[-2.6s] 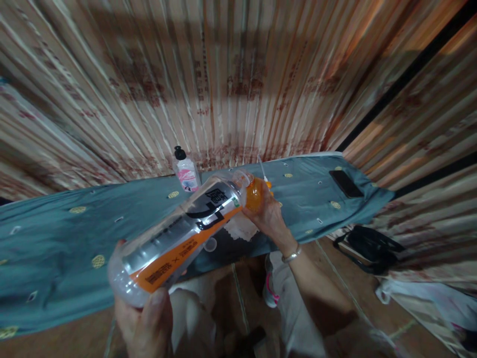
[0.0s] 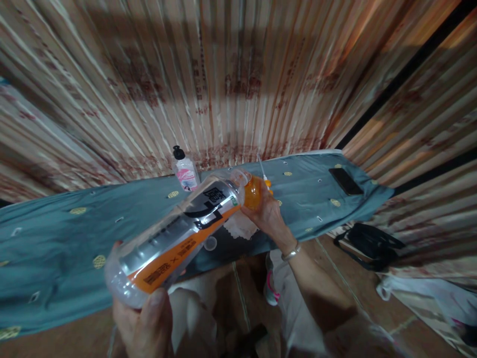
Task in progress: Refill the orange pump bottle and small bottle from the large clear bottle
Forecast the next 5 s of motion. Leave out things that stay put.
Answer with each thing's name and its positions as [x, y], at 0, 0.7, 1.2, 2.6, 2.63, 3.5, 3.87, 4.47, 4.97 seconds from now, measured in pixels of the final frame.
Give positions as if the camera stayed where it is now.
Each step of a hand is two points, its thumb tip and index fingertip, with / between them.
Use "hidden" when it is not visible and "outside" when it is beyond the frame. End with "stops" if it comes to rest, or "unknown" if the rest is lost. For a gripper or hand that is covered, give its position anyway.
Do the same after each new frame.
left hand: [166, 277]/[134, 245] [166, 277]/[133, 243] [169, 277]/[136, 243] [163, 279]/[133, 249] [162, 279]/[133, 250] [160, 276]/[127, 247] [158, 278]/[125, 250] [165, 277]/[135, 247] [164, 279]/[131, 248]

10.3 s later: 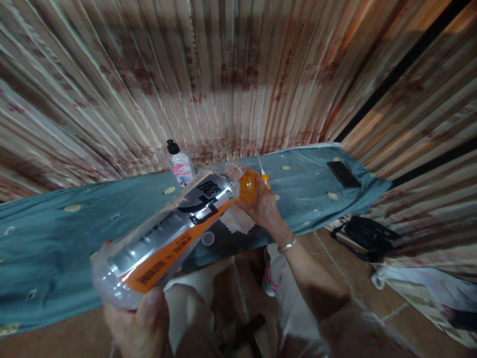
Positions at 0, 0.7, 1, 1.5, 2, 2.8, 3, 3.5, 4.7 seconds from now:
large clear bottle with orange and silver label: [165, 236] [175, 230] [179, 228] [186, 225] stops
left hand: [165, 274]/[126, 240] [159, 273]/[126, 238] [165, 271]/[128, 238] [172, 269]/[139, 236] [173, 267]/[141, 236] [172, 266]/[127, 235] [172, 267]/[132, 236] [174, 266]/[135, 235] [174, 266]/[137, 235]

